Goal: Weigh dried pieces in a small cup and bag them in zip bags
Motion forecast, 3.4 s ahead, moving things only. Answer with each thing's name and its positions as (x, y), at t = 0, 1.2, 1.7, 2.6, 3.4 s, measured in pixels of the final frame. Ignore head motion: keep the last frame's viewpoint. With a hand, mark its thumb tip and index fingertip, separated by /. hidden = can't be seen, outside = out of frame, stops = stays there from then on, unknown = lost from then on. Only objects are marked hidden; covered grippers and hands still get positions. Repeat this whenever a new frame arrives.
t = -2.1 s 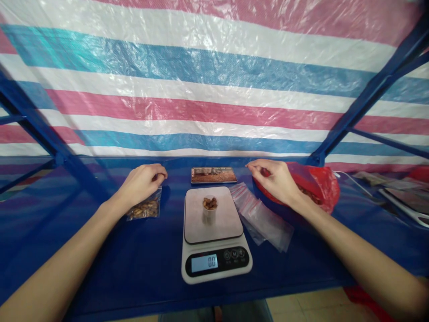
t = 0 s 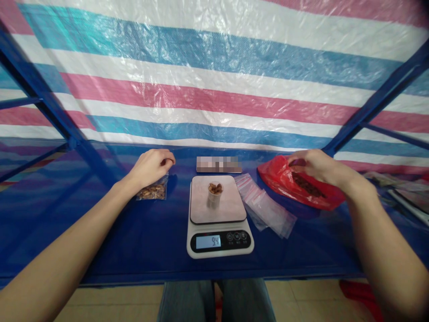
pinch of brown dried pieces: (296, 163) (212, 188) (213, 185) hidden hidden
single brown dried piece: hidden hidden hidden (202, 194) (215, 182)
left hand: (170, 160)/(174, 166) (170, 162)/(174, 167) (170, 162)/(174, 167) (178, 164)/(184, 168) (216, 181)/(216, 179)
right hand: (291, 165)/(289, 165) (211, 189)/(212, 195) (212, 193)/(208, 194) (233, 160)/(228, 165) (263, 160)/(255, 160)

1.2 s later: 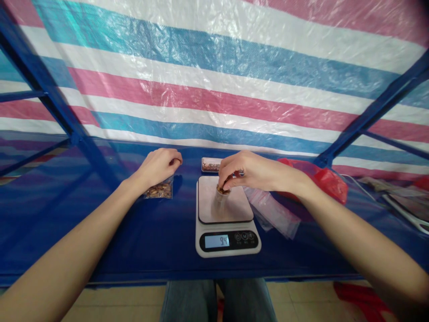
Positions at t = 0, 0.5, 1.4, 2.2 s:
single brown dried piece: hidden hidden (212, 194) (226, 183)
left hand: (176, 162)/(180, 167) (176, 162)/(180, 167) (185, 164)/(190, 168) (226, 182)/(226, 180)
right hand: (221, 189)/(222, 196) (222, 193)/(218, 195) (243, 162)/(237, 166) (270, 162)/(261, 162)

